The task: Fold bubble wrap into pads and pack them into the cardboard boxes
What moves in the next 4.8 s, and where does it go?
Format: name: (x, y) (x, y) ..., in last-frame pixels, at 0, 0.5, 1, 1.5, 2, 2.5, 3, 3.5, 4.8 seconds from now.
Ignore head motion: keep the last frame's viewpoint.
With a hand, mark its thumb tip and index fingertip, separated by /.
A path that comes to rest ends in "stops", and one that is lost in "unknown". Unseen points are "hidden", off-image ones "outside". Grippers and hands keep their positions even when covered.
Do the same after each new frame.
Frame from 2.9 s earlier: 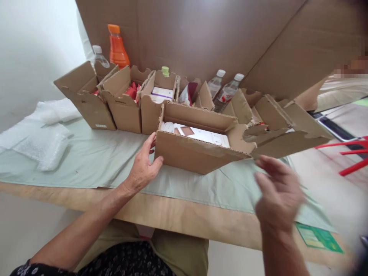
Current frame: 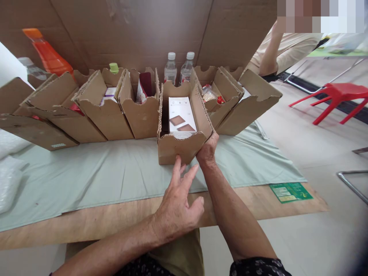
cardboard box with white and brown carton: (181, 126) (178, 106) (176, 93) stops
cardboard box with red and white pouch: (142, 106) (142, 106) (142, 106) (142, 106) (137, 120) (198, 166) (151, 149) (159, 130) (119, 142)
long bubble wrap strip: (8, 184) (8, 184) (8, 184) (8, 184) (8, 184) (8, 184) (8, 184) (8, 184) (146, 212)
left hand: (197, 199)/(197, 164) (189, 156)/(189, 136) (186, 165)/(189, 148) (104, 191)/(111, 184) (105, 191)/(113, 183) (117, 196)/(113, 173) (120, 185)/(110, 162) (53, 185)/(42, 170) (87, 238)/(110, 236)

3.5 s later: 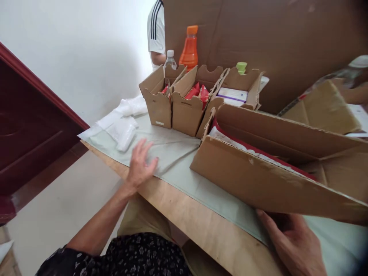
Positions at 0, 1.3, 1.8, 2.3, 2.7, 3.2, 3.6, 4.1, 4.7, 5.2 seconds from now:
cardboard box with red and white pouch: (282, 165) (260, 164) stops
long bubble wrap strip: (124, 133) (201, 232) (223, 259) outside (222, 223) (203, 209) (203, 209) (206, 211) (232, 248) (224, 242)
left hand: (154, 157)/(152, 142) (188, 237)/(200, 250) (190, 242)/(198, 200) (185, 265)/(182, 270) (175, 194)/(174, 189) (197, 225)/(206, 211) (181, 218)/(187, 201) (183, 220)/(189, 204) (175, 189)/(179, 180) (170, 178)/(181, 171)
right hand: (258, 211)/(264, 210) outside/(227, 216) outside/(239, 256) unknown

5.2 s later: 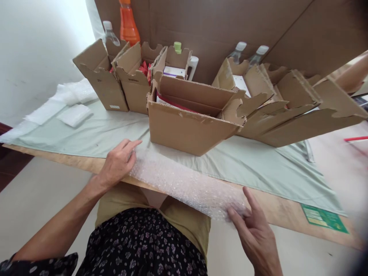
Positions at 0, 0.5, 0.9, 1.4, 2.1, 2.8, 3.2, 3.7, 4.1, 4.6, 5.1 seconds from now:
long bubble wrap strip: (187, 186) (174, 195) (151, 167) (151, 167) (149, 165) (152, 168) (152, 168) (148, 169) (151, 175) (149, 174) (149, 179)
left hand: (133, 150)/(142, 141) (162, 183)/(168, 180) (159, 197)/(168, 195) (153, 190)/(154, 176) (162, 198)/(160, 190) (151, 190)/(151, 194) (147, 184)/(147, 174) (151, 194)/(150, 182) (144, 187)/(146, 186) (141, 184)/(143, 180) (144, 187)/(144, 177)
right hand: (229, 207)/(241, 189) (195, 245)/(188, 229) (165, 181)/(167, 154) (173, 190)/(167, 179) (172, 191)/(165, 186) (172, 183)/(168, 178) (174, 179)/(173, 168) (168, 185)/(163, 182) (162, 178)/(159, 175) (165, 187)/(161, 176) (159, 184)/(158, 178)

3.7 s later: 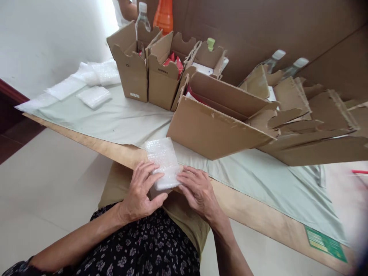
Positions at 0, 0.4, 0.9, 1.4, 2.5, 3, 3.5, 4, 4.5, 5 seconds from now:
long bubble wrap strip: (163, 164) (164, 170) (162, 169) (163, 174) (162, 168) (167, 172) (168, 180) (178, 176) (184, 176) hidden
left hand: (163, 189)/(164, 177) (157, 181)/(158, 180) (153, 176)/(156, 173) (156, 180)/(159, 171) (162, 171)/(154, 149) (165, 168)/(159, 150) (171, 181)/(167, 151) (177, 179)/(169, 151) (183, 176)/(183, 154) (175, 160)/(183, 140)
right hand: (180, 183)/(176, 179) (174, 175)/(172, 171) (176, 184)/(174, 173) (172, 180)/(171, 174) (172, 179)/(169, 165) (196, 178)/(199, 159) (177, 186)/(176, 165) (183, 185)/(182, 175) (191, 192)/(190, 174) unknown

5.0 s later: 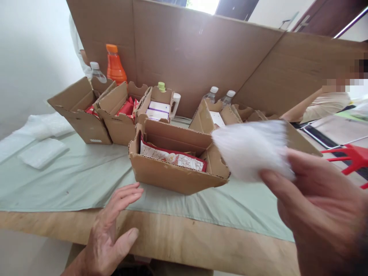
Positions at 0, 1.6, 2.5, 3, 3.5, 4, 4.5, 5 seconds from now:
cardboard box with red and white pouch: (175, 159) (175, 159) (142, 159) (171, 175) (170, 161) (182, 147) (187, 128) (187, 128)
long bubble wrap strip: hidden (174, 147) (143, 144) (166, 162) (161, 152) (173, 136) (179, 116) (179, 116)
left hand: (135, 225)/(140, 197) (127, 193)/(123, 173) (117, 223)/(93, 179) (158, 246)/(136, 202) (176, 242)/(164, 203) (194, 207)/(185, 174) (196, 200)/(196, 185) (152, 196)/(158, 186)

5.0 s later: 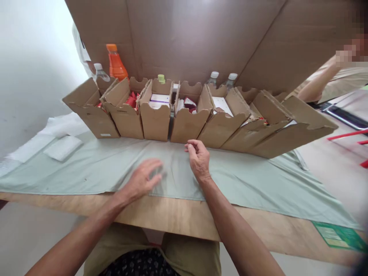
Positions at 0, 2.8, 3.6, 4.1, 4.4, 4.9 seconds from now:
short bubble wrap sheet: (63, 147) (116, 174) (181, 190) (176, 188) (173, 186) (171, 183)
left hand: (160, 179)/(165, 171) (88, 180)/(105, 180) (171, 194)/(173, 179) (153, 186)/(154, 179) (174, 195)/(178, 178) (168, 197)/(165, 176)
right hand: (189, 143)/(187, 141) (194, 211)/(190, 186) (203, 194)/(204, 198) (231, 194)/(232, 191) (189, 188)/(184, 176) (181, 193)/(185, 176)

